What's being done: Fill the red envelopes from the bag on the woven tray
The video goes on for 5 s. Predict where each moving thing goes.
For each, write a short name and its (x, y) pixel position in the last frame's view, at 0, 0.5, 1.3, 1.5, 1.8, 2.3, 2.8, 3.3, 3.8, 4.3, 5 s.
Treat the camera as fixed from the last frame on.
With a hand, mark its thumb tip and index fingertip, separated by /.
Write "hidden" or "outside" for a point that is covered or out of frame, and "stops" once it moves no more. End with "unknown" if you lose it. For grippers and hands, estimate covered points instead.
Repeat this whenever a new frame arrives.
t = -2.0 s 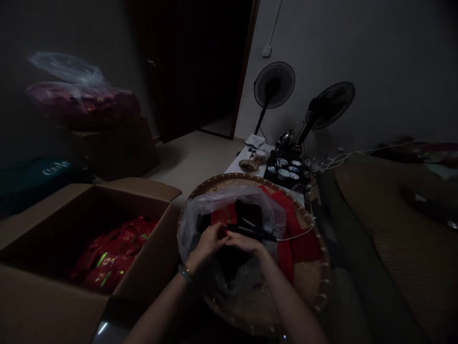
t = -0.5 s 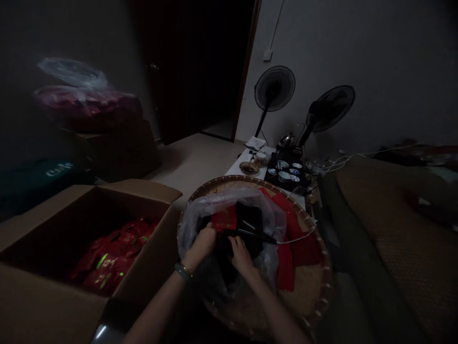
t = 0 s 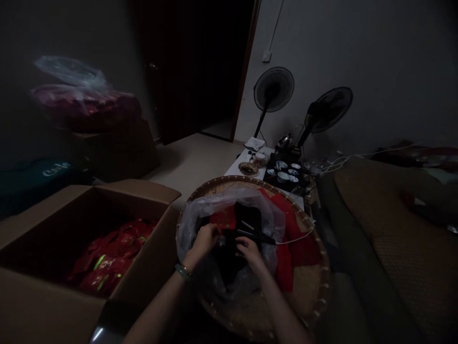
right hand: (238, 246)/(236, 241) (242, 241)/(242, 236) (231, 244)/(229, 229) (232, 245)/(228, 230) (234, 242)/(228, 230) (233, 239)/(226, 232) (231, 238)/(228, 231) (232, 236)/(226, 233) (229, 243)/(227, 236) (239, 248)/(234, 244) (238, 244)/(237, 242)

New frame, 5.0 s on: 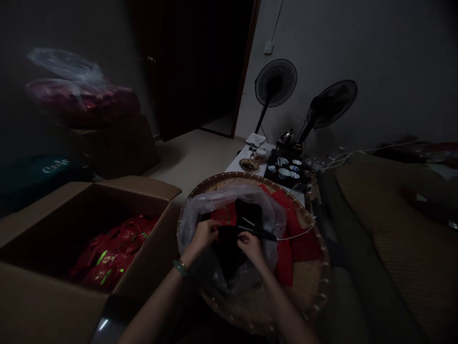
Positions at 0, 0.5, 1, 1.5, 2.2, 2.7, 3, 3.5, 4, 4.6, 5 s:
red envelope: (218, 228) (221, 228) (220, 228) (220, 230) (220, 229) (225, 229) (227, 236) (229, 235) (230, 237) (228, 247) (227, 234)
left hand: (214, 232)/(222, 226) (215, 232)/(226, 224) (215, 232)/(224, 224) (216, 233)/(223, 226) (216, 232)/(223, 226) (223, 243)/(225, 221) (231, 248)/(231, 241) (233, 248)/(233, 239) (236, 245)/(236, 237) (234, 238)/(232, 237) (231, 237)/(228, 229)
right hand: (239, 240)/(237, 238) (230, 230)/(227, 226) (237, 233)/(232, 229) (227, 241)/(224, 238) (238, 243)/(232, 232) (232, 227)/(232, 235) (230, 231)/(229, 236) (231, 234)/(230, 236) (235, 233)/(237, 238) (234, 231)/(236, 232) (241, 225)/(238, 227)

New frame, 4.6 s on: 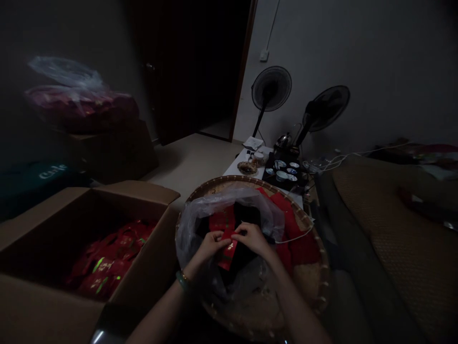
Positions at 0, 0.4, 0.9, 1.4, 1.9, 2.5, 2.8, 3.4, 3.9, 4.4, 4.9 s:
red envelope: (227, 251) (226, 237) (226, 241) (225, 243) (222, 244) (226, 243) (227, 250) (229, 251) (227, 261) (230, 259) (226, 246)
black corded heat sealer: (265, 240) (265, 240) (265, 240) (265, 240) (265, 240) (265, 240) (265, 240) (265, 240) (265, 240) (265, 240) (253, 232)
left hand: (233, 241)/(231, 241) (229, 240)/(226, 233) (231, 254)/(228, 232) (220, 249)/(230, 243) (220, 250)/(228, 240) (234, 255)/(232, 245) (226, 232)/(227, 242) (229, 237)/(226, 244) (237, 250)/(235, 246) (242, 258)/(241, 252) (236, 246)/(235, 240)
right hand: (232, 235)/(234, 236) (239, 229)/(236, 231) (235, 234)/(233, 236) (233, 248)/(231, 244) (235, 243)/(232, 244) (231, 239)/(231, 227) (230, 235)/(232, 236) (228, 234)/(229, 235) (222, 236)/(225, 237) (222, 237)/(225, 240) (251, 239)/(248, 223)

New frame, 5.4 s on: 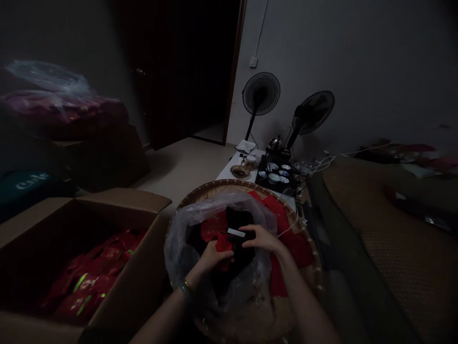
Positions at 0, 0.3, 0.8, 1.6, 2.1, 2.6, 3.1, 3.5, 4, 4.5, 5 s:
red envelope: (224, 248) (233, 250) (233, 254) (231, 254) (232, 252) (229, 253) (224, 258) (211, 236) hidden hidden hidden
red envelope: hidden hidden hidden hidden hidden hidden hidden hidden (210, 232) (213, 245) (217, 258)
black corded heat sealer: (243, 234) (243, 234) (243, 233) (241, 231) (248, 227) (251, 243) stops
left hand: (235, 253)/(233, 247) (245, 253)/(240, 249) (246, 263)/(241, 257) (224, 235)/(237, 249) (227, 236)/(236, 250) (223, 237)/(235, 246) (218, 240)/(220, 246) (215, 246)/(217, 242) (194, 233)/(193, 224) (208, 237)/(208, 230) (213, 248)/(212, 236)
right hand: (243, 246)/(238, 229) (239, 242)/(235, 232) (238, 239)/(235, 231) (237, 240)/(234, 228) (245, 234)/(241, 225) (237, 233)/(234, 232) (222, 257)/(223, 246) (236, 234)/(231, 233) (221, 234)/(220, 224) (218, 246)/(218, 242) (219, 246)/(211, 235)

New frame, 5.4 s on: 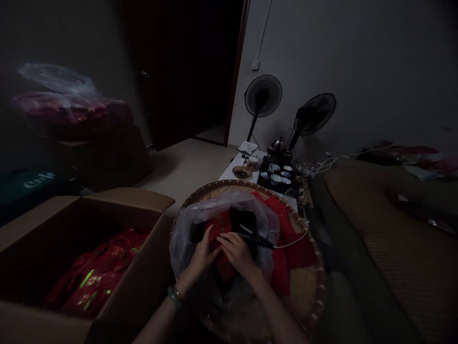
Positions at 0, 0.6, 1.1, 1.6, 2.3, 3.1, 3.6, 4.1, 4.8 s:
red envelope: (223, 260) (226, 273) (224, 271) (231, 249) (218, 249) (213, 245) (211, 243) (214, 240) (215, 245)
left hand: (218, 249)/(214, 225) (222, 258)/(220, 255) (225, 267)/(223, 265) (220, 247)/(225, 244) (218, 251)/(221, 246) (209, 248)/(215, 249) (205, 248)/(212, 248) (208, 248)/(213, 239) (214, 248)/(219, 249)
right hand: (223, 245)/(215, 239) (226, 252)/(221, 254) (223, 278)/(223, 271) (230, 250)/(224, 251) unknown

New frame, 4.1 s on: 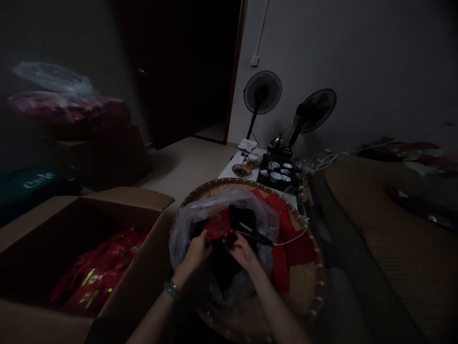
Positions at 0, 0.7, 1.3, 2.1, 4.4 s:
left hand: (208, 246)/(213, 237) (213, 246)/(219, 247) (215, 246)/(219, 232) unknown
right hand: (234, 241)/(232, 233) (230, 246)/(226, 236) (231, 254)/(222, 246) (228, 247)/(220, 242) (223, 255)/(221, 254)

